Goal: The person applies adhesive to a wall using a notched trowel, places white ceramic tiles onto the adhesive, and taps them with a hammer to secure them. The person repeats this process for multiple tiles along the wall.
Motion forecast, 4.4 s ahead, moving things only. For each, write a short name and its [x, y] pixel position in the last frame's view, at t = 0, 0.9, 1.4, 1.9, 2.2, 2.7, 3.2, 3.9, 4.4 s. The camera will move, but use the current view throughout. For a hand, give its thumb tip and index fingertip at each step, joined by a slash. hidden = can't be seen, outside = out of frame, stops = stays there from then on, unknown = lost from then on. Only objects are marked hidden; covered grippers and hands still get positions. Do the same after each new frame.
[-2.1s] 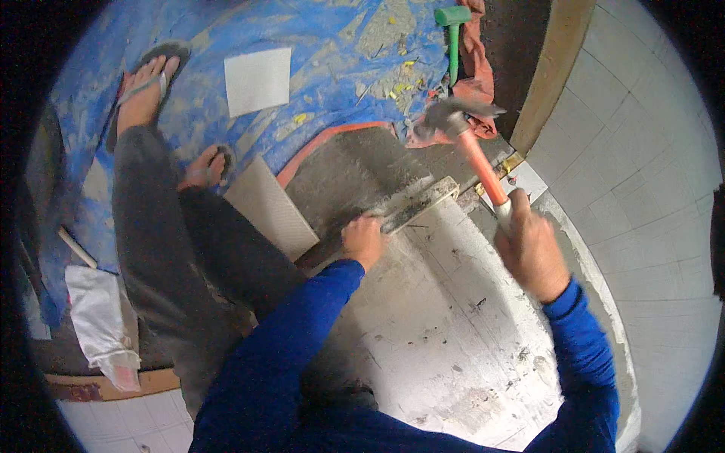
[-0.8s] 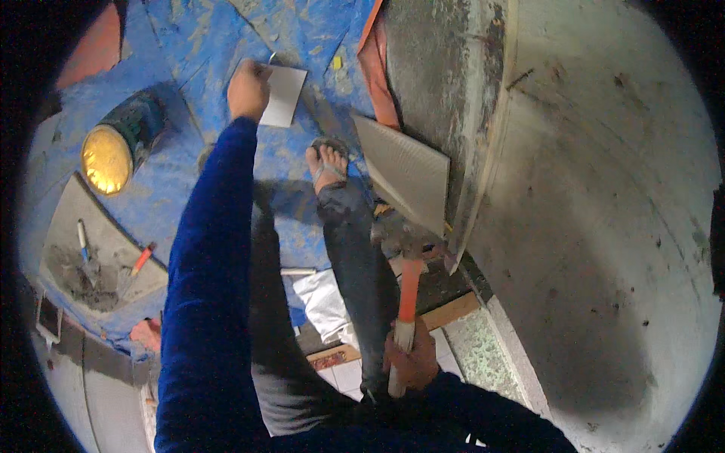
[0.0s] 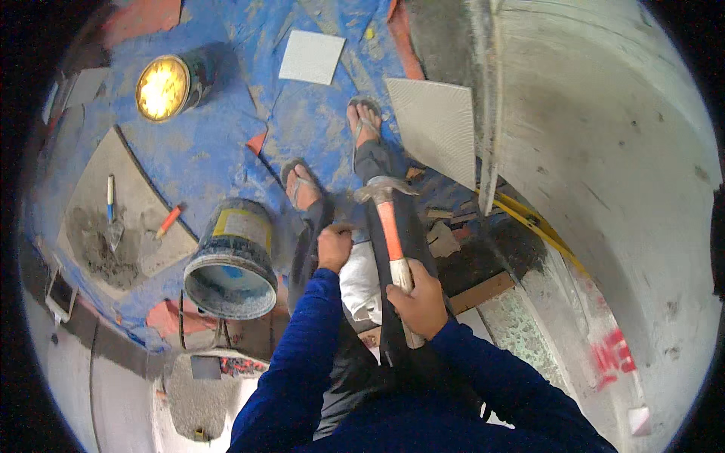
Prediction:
claw hammer with orange and white handle: [392, 238] [371, 158] [400, 176] stops
small white square tile: [312, 57] [312, 57] [312, 57] [312, 57] [312, 57] [329, 86] [457, 101] [532, 151] [532, 120]
long wooden strip: [489, 74] [489, 74] [489, 74] [492, 69] [492, 75] [486, 82] [486, 82] [492, 85] [490, 89]
left hand: [345, 229]/[349, 227] [304, 70]/[266, 65] [313, 70]/[275, 71] [331, 74]/[278, 64] [332, 71]/[278, 64] [351, 99]/[326, 99] [371, 56]/[369, 53] [506, 127]/[477, 76] [508, 127]/[478, 73]
right hand: [389, 288]/[398, 267] [383, 179]/[386, 174] [390, 148]/[396, 133] [472, 198]/[497, 198] [484, 199]/[495, 194] [355, 104]/[353, 101] [476, 131]/[497, 115] [547, 164]/[565, 168] [479, 184]/[488, 185]

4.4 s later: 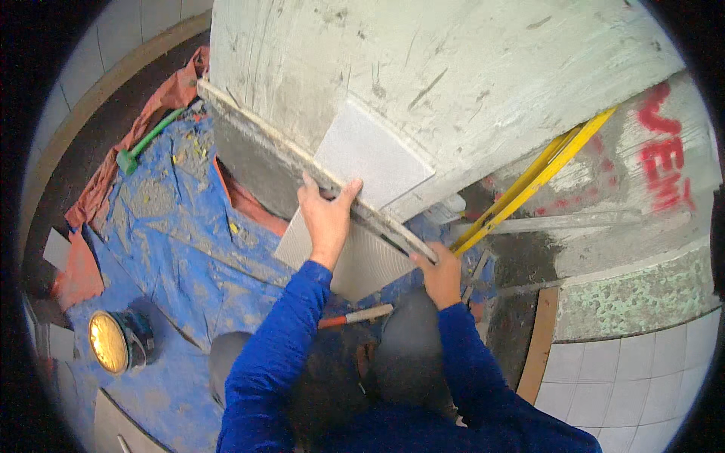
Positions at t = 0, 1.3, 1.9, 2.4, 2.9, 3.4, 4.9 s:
long wooden strip: [323, 176] [337, 170] [335, 167] [332, 165] [326, 163] [329, 166] [300, 156]
left hand: [360, 182]/[305, 175] [372, 177]/[311, 174] [371, 178]/[310, 175] [372, 179]/[311, 175] [371, 179]/[309, 176] [369, 179]/[307, 174] [374, 180]/[326, 130]
right hand: [412, 256]/[422, 248] [426, 252]/[437, 243] [426, 253]/[437, 243] [426, 252]/[437, 244] [427, 253]/[438, 245] [426, 254]/[438, 246] [389, 234]/[411, 215]

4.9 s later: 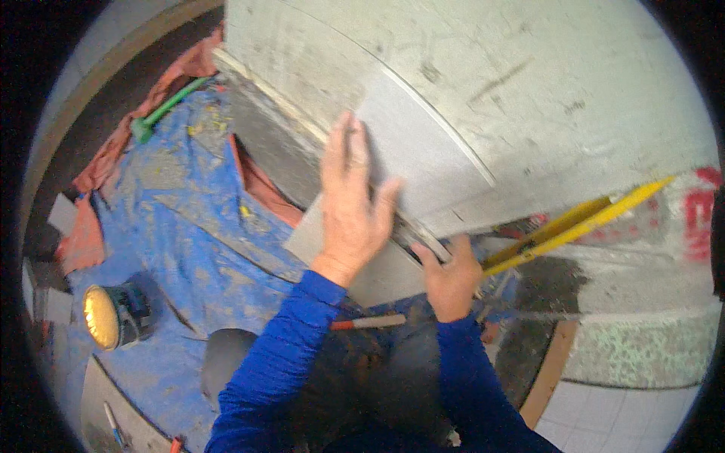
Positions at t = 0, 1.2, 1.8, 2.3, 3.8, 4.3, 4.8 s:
small white square tile: [417, 145] hidden [158, 61] [215, 21] [236, 19] [244, 17] [246, 20]
long wooden strip: [323, 142] hidden [329, 173] [333, 156] [332, 135] [341, 137] [335, 137]
left hand: [407, 184]/[354, 115] [306, 132]/[294, 96] [201, 86]/[150, 64] [256, 54]/[189, 26] [275, 57]/[211, 21] [281, 61]/[218, 19] [279, 61]/[218, 21]
right hand: [415, 247]/[444, 229] [371, 197]/[389, 181] [400, 247]/[432, 226] [418, 248]/[443, 230] [422, 248]/[457, 233] [428, 253]/[451, 242] [424, 252]/[446, 241]

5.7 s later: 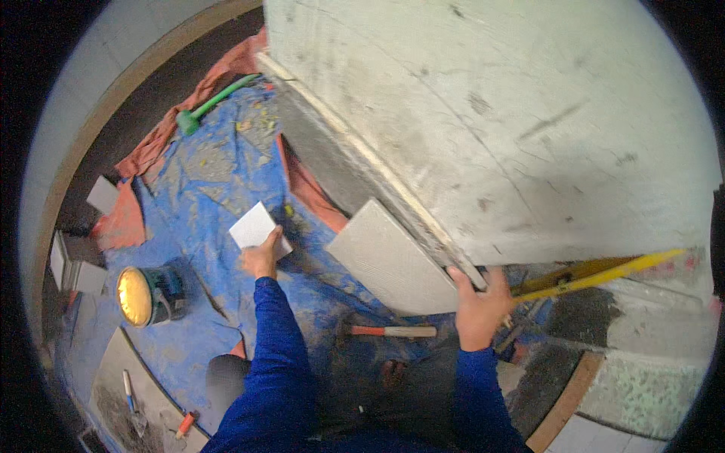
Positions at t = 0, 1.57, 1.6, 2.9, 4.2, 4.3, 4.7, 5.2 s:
small white square tile: [259, 231] [265, 254] [265, 254] [290, 135] [366, 97] [371, 97] [373, 102] [375, 103]
long wooden strip: [379, 170] [381, 155] [383, 150] [380, 165] [393, 167] stops
left hand: [281, 231]/[251, 249] [301, 228]/[291, 228] [283, 230]/[274, 232] [363, 178]/[247, 121] [429, 141]/[323, 57] stops
right hand: [456, 270]/[478, 262] [465, 271]/[495, 255] [465, 269]/[495, 254] [456, 271]/[480, 259] [462, 267]/[487, 265] [461, 268]/[486, 271] stops

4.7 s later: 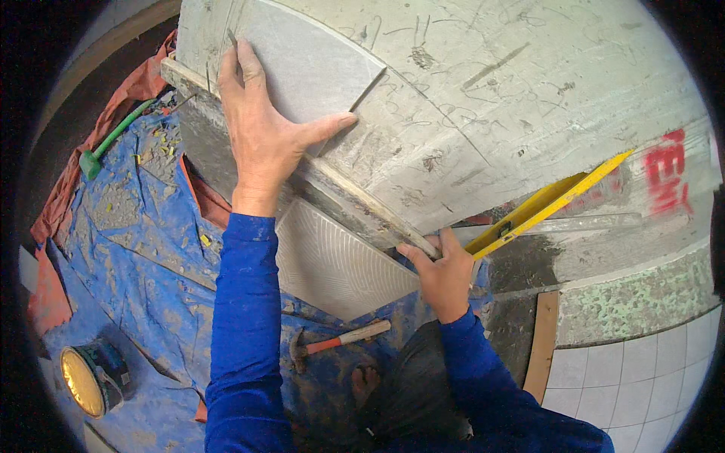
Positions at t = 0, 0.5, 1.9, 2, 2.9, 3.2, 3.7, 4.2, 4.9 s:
small white square tile: [308, 68] [311, 69] [209, 38] [158, 29] [189, 16] [190, 16] [189, 18] [93, 116] [264, 137]
long wooden strip: [312, 165] [312, 163] [316, 159] [303, 150] [287, 140] [288, 143] [286, 143] [307, 172] [279, 145]
metal nail: [231, 37] [230, 36] [160, 44] [101, 48] [153, 9] [157, 7] [153, 9] hidden hidden
left hand: [348, 117]/[245, 41] [353, 118]/[246, 43] [318, 98]/[169, 37] [249, 68]/[116, 47] [225, 42]/[162, 14] [222, 45]/[163, 12] [219, 41]/[158, 15] [82, 116]/[87, 96] [344, 168]/[225, 127]
right hand: [403, 245]/[427, 244] [406, 248]/[427, 242] [413, 246]/[433, 245] [411, 247]/[428, 244] [411, 255]/[431, 253] [412, 255]/[433, 253] [409, 255]/[431, 251] [397, 251]/[420, 228] [407, 246]/[425, 243]

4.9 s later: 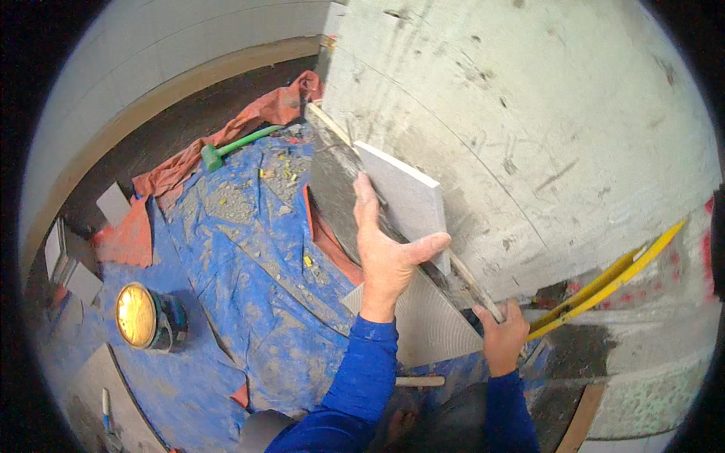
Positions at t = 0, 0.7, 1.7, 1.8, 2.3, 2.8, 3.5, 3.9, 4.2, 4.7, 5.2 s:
small white square tile: [406, 204] [374, 196] [374, 213] [378, 214] [380, 218] [479, 232] [496, 227] stops
long wooden strip: [397, 204] [425, 218] [418, 220] [419, 222] [420, 224] [403, 204] [409, 212] stops
metal nail: hidden [327, 175] hidden hidden hidden [424, 181] [447, 184] [443, 179] [443, 179] [443, 180] [451, 193]
left hand: [448, 235]/[363, 180] [411, 215]/[342, 184] [381, 214]/[346, 180] [384, 215]/[350, 179] [392, 220]/[347, 180] [503, 277]/[434, 188] [508, 273]/[456, 190] [490, 251]/[453, 188] [488, 250]/[453, 187] [493, 253]/[452, 189] [431, 216]/[435, 198]
right hand: [479, 308]/[494, 309] [482, 305]/[499, 312] [477, 305]/[494, 306] [476, 306]/[492, 306] [476, 305]/[493, 303] [474, 307]/[496, 286] [475, 306]/[494, 295] [477, 307]/[492, 300] [476, 307]/[493, 299] [477, 307]/[493, 307] [478, 306]/[497, 315]

